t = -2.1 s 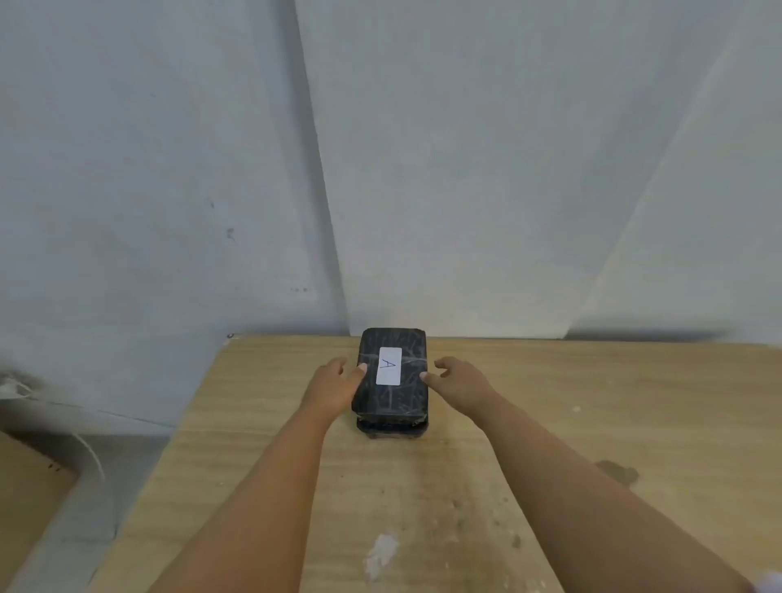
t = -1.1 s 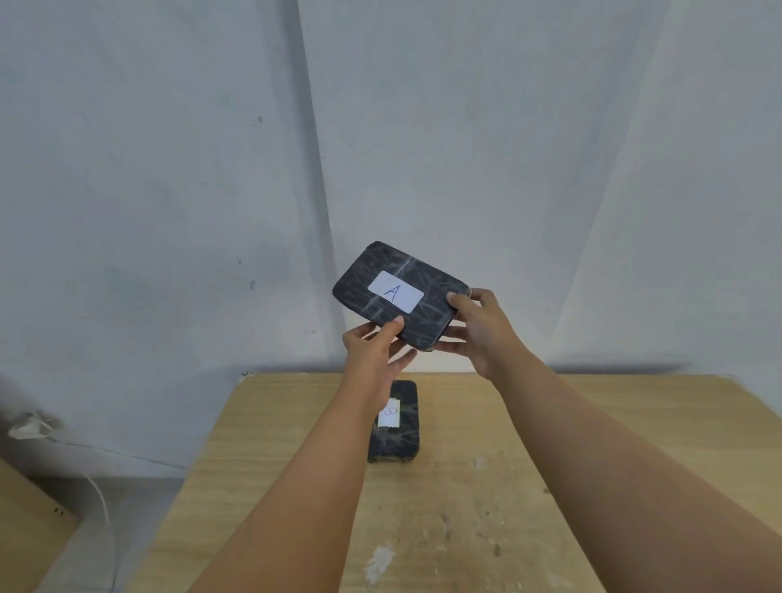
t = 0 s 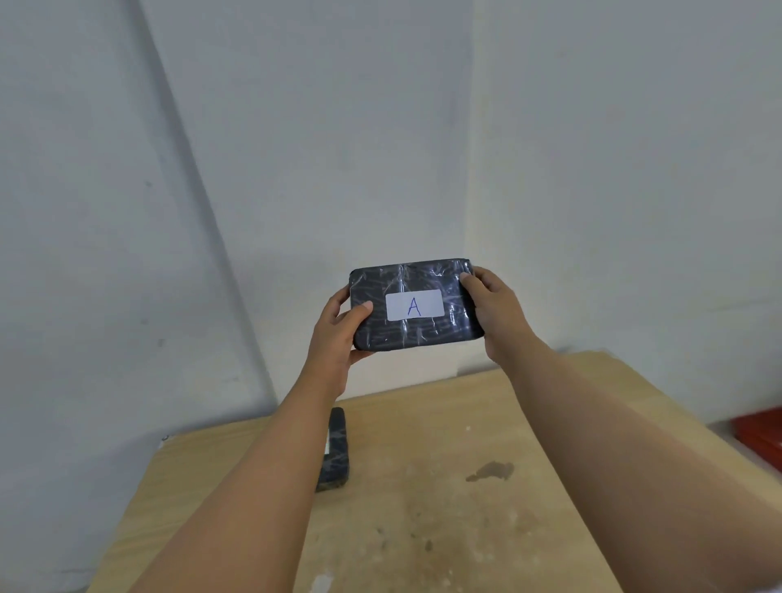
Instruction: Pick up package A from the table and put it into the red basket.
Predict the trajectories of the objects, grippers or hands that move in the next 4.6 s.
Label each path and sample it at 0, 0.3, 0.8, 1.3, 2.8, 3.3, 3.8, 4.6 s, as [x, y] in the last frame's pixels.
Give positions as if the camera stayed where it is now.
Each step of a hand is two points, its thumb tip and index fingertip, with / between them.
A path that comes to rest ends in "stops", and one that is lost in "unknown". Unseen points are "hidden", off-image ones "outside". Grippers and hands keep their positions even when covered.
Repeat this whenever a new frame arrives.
black wrapped package labeled A: [415, 304] [622, 332] outside outside outside outside outside outside
left hand: [371, 307]/[360, 285] [550, 328]/[536, 308] outside outside outside outside outside outside/[769, 435]
right hand: [463, 275]/[454, 273] [655, 314]/[640, 310] outside outside outside outside outside outside

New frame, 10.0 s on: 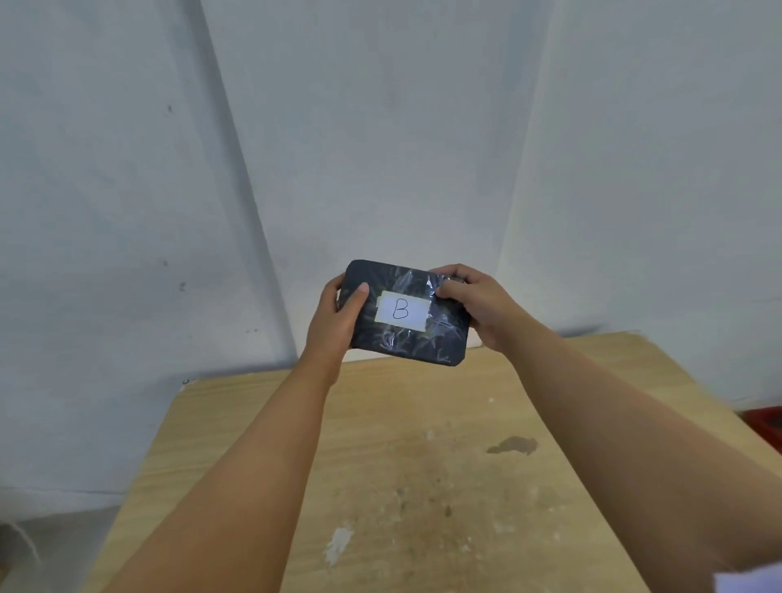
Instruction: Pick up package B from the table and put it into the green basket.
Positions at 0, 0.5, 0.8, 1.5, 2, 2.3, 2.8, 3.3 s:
black wrapped package labeled B: [404, 312] [421, 293] [482, 328] outside outside outside outside [768, 371]
left hand: [364, 282]/[353, 273] [376, 274]/[366, 268] [441, 310]/[435, 302] outside/[781, 378] outside outside outside [763, 366]/[749, 370]
right hand: [438, 294]/[428, 278] [469, 283]/[481, 266] [532, 330]/[540, 313] outside outside outside outside outside

